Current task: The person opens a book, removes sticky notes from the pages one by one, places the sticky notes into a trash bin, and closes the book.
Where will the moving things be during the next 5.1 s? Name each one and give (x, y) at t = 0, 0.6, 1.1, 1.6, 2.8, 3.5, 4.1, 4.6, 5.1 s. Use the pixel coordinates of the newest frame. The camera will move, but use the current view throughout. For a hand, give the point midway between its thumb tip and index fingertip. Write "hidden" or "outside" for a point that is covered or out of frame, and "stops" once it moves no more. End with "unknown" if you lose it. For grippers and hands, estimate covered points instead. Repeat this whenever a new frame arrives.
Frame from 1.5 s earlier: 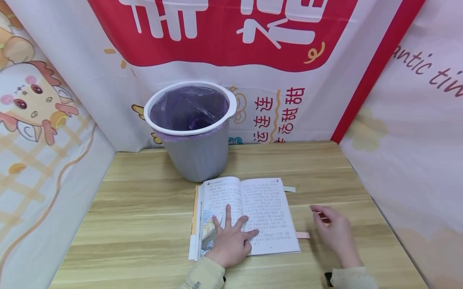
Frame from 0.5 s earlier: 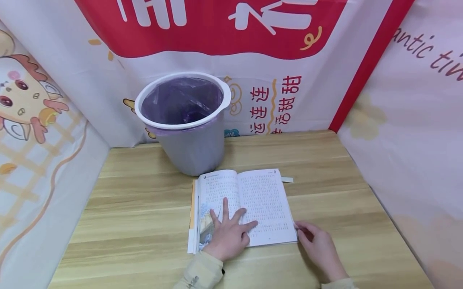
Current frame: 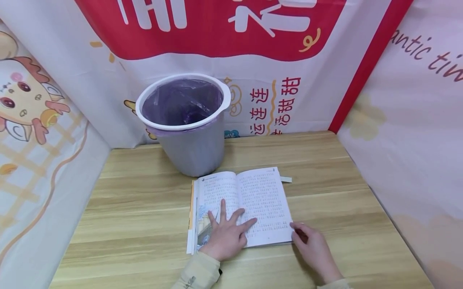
left hand: (247, 225) (242, 221) (238, 219) (237, 220) (219, 216) (230, 228) (256, 228) (254, 234) (253, 234)
right hand: (287, 227) (285, 220) (283, 223) (275, 230) (272, 233) (272, 234) (279, 231) (272, 216) (261, 204)

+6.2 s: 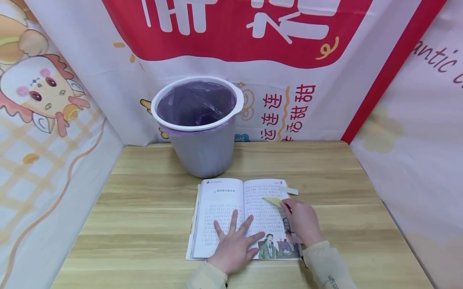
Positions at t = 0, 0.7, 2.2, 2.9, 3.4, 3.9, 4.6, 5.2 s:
yellow square sticky note: (273, 201) (282, 197) (223, 87) hidden hidden hidden hidden hidden
right hand: (277, 203) (285, 196) (232, 92) (212, 103) (235, 105) (286, 178) (308, 230) (299, 238)

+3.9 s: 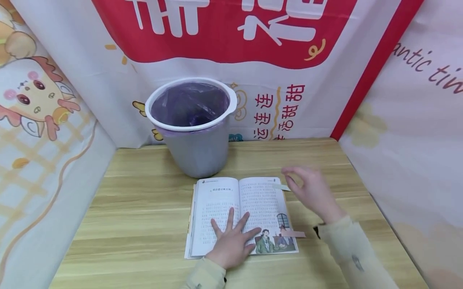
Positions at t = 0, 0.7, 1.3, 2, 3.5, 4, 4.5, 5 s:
pink sticky tab: (292, 234) (292, 234) (292, 234) (289, 233) (289, 230) (299, 219) (285, 167) (233, 111)
right hand: (279, 175) (301, 224) (292, 231) (289, 233) (291, 234) (296, 219) (291, 168) (237, 109)

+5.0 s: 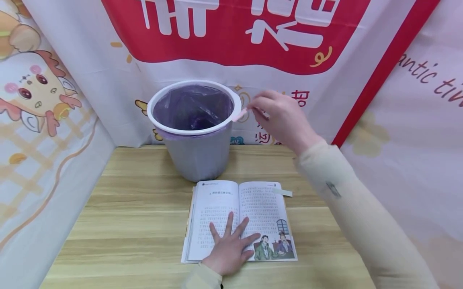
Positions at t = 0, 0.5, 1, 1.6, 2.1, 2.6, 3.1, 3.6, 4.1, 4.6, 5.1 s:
pink sticky tab: (240, 115) (204, 107) (203, 128) hidden hidden hidden hidden hidden hidden hidden hidden
right hand: (244, 113) (209, 106) (204, 108) (223, 93) (269, 123) (288, 161) (288, 190) (288, 196) (284, 194) stops

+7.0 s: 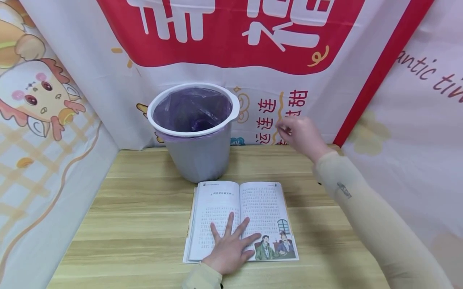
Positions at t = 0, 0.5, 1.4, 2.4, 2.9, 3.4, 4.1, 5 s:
pale green sticky tab: (275, 129) (219, 105) hidden hidden hidden hidden hidden hidden
right hand: (270, 131) (220, 105) (214, 102) (297, 212) (289, 220) (283, 216) (282, 211) (276, 195)

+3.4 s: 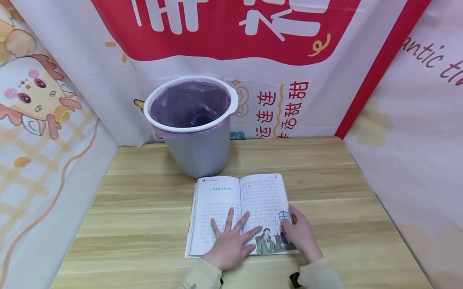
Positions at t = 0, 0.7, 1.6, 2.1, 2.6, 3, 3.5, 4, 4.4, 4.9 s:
illustrated paperback book: (242, 215) (241, 216) (239, 216) (254, 216) (265, 215) (261, 214) (249, 215) (248, 218) stops
left hand: (256, 237) (256, 236) (254, 235) (257, 234) (221, 210) (214, 208) (216, 210) (214, 212) (212, 213) (218, 217)
right hand: (283, 211) (282, 206) (276, 190) (291, 200) (296, 196) (278, 191) (255, 189) (230, 196) (228, 206) (230, 206)

